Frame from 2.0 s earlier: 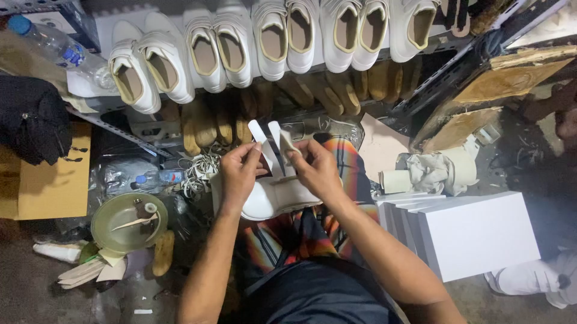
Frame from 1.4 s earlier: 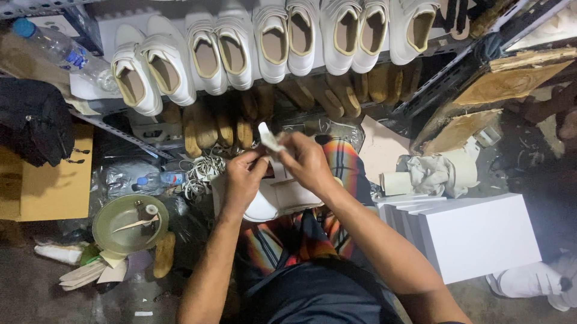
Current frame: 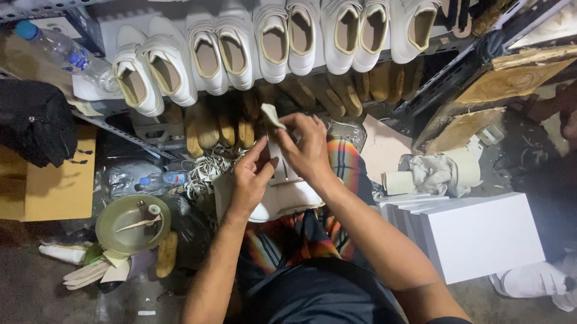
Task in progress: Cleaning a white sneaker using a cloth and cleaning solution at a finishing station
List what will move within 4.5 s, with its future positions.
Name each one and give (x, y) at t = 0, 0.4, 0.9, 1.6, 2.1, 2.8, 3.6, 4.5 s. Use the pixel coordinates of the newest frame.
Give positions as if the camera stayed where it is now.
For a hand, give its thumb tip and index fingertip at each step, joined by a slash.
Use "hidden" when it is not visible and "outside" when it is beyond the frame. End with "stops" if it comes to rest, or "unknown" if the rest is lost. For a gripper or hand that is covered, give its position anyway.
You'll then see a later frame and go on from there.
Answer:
small beige cleaning cloth: (271, 116) (265, 129) (288, 104) (268, 131) (271, 124) (279, 136) hidden (338, 141)
left hand: (277, 159)/(270, 134) (275, 160)/(274, 139) (275, 159)/(268, 132) (273, 156)/(272, 136) (276, 155)/(275, 139) (266, 149)/(265, 145) (261, 136)/(265, 137) (252, 147)/(253, 147)
right hand: (279, 132)/(278, 124) (274, 145)/(272, 136) (287, 119)/(287, 113) (276, 144)/(274, 137) (277, 136)/(277, 129) (282, 147)/(282, 141) (278, 167)/(277, 166) (336, 148)/(337, 145)

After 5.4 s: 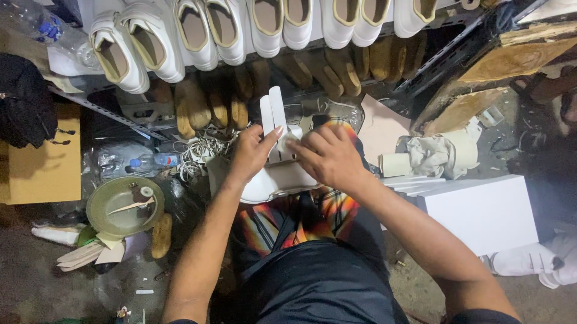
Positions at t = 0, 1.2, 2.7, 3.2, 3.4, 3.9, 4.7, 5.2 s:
small beige cleaning cloth: (292, 137) (293, 118) (316, 70) (334, 103) (320, 115) (298, 138) (299, 128) (322, 89)
left hand: (277, 129)/(271, 140) (283, 147)/(281, 131) (282, 144)/(281, 119) (298, 151)/(288, 138) (295, 143)/(287, 130) (302, 147)/(300, 128) (299, 157)/(301, 130) (296, 149)/(298, 134)
right hand: (296, 152)/(291, 144) (302, 131)/(310, 131) (330, 94)/(322, 66) (339, 112)/(336, 90) (331, 128)/(321, 106) (310, 144)/(302, 140) (309, 138)/(296, 133) (326, 102)/(328, 72)

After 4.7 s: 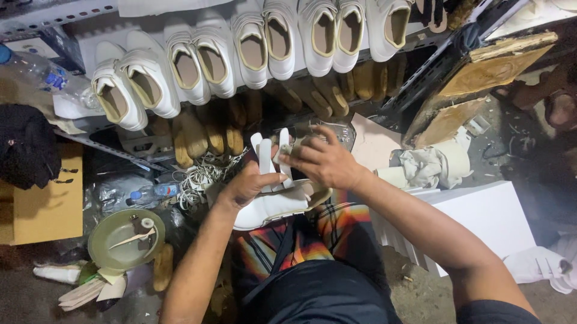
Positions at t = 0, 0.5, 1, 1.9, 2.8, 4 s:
small beige cleaning cloth: (286, 153) (304, 116) (277, 122) (292, 132) (280, 178) (325, 158)
left hand: (289, 180)/(289, 154) (285, 173)/(286, 158) (286, 181)/(287, 179) (285, 159)/(280, 155) (281, 149)/(279, 150) (279, 157)/(274, 148)
right hand: (296, 162)/(283, 159) (309, 128)/(308, 102) (281, 129)/(285, 125) (293, 138)/(296, 130) (287, 179)/(287, 178) (327, 161)/(323, 152)

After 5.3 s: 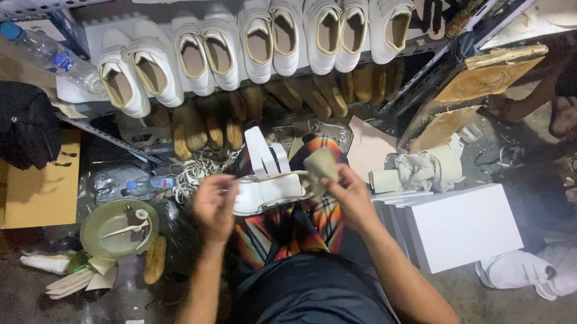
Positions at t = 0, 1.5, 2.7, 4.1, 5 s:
small beige cleaning cloth: (321, 168) (282, 149) (282, 147) (284, 117) (280, 125)
large clear plastic bottle with blue cap: (54, 59) (54, 59) (54, 59) (51, 63) (204, 110)
left hand: (238, 183)/(230, 176) (277, 176)/(269, 162) (255, 143)/(256, 142) (69, 50)/(3, 63) (240, 127)/(240, 98)
right hand: (320, 181)/(324, 173) (295, 155)/(296, 135) (294, 152)/(297, 150) (298, 117)/(297, 121) (286, 127)/(285, 125)

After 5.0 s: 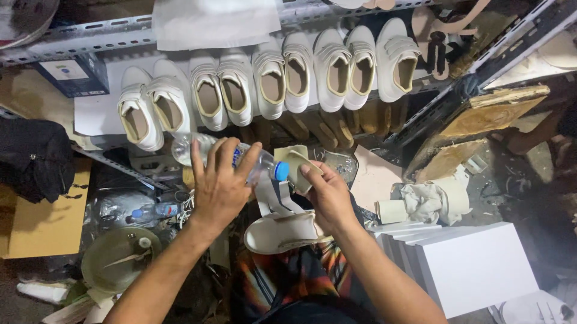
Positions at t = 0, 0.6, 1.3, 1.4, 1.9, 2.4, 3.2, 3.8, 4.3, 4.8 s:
white sneaker with velcro straps: (287, 231) (287, 231) (287, 231) (287, 231) (287, 231) (287, 231) (287, 231) (291, 231) (295, 223) (296, 218)
small beige cleaning cloth: (296, 166) (295, 160) (294, 161) (293, 161) (291, 158) (313, 153) (350, 158) (356, 185) (351, 161) (369, 178)
large clear plastic bottle with blue cap: (227, 158) (223, 135) (217, 140) (213, 136) (221, 147) (78, 119) (68, 98) (86, 102) stops
left hand: (257, 169)/(259, 142) (252, 151)/(274, 138) (236, 161)/(264, 134) (241, 163)/(266, 134) (239, 168)/(251, 125) (107, 114)/(34, 107) (92, 94)/(29, 100) (258, 272)/(252, 216) (256, 257)/(248, 219) (257, 256)/(252, 231)
right hand: (302, 168)/(300, 165) (305, 168)/(302, 166) (307, 168)/(302, 167) (304, 167)/(300, 166) (306, 164)/(301, 163) (324, 156)/(324, 157) (350, 169)/(357, 165) (356, 191)/(357, 187) (352, 169)/(352, 164) (369, 191)/(369, 176)

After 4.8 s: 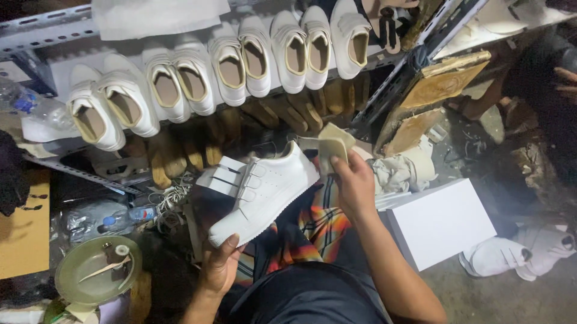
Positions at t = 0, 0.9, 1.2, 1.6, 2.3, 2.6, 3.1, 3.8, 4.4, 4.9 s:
white sneaker with velcro straps: (267, 192) (251, 150) (253, 156) (267, 174) (289, 161) (275, 162) (254, 168) (258, 180) (263, 179) (266, 176)
small beige cleaning cloth: (334, 148) (238, 195) (279, 162) (295, 166) (288, 177) (272, 187) (231, 211) (271, 181) (310, 150) (313, 143)
left hand: (236, 236)/(228, 214) (217, 206)/(227, 191) (228, 206)/(227, 187) (242, 219)/(235, 198) (256, 220)/(248, 202) (241, 221)/(237, 201) (231, 217)/(228, 204) (223, 226)/(235, 207) (211, 231)/(221, 206) (208, 231)/(220, 204)
right hand: (334, 159)/(334, 146) (258, 199)/(246, 191) (301, 172)/(289, 163) (322, 173)/(301, 159) (308, 183)/(300, 176) (292, 187)/(285, 178) (254, 218)/(240, 212) (289, 192)/(278, 184) (324, 161)/(315, 155) (324, 157)/(316, 150)

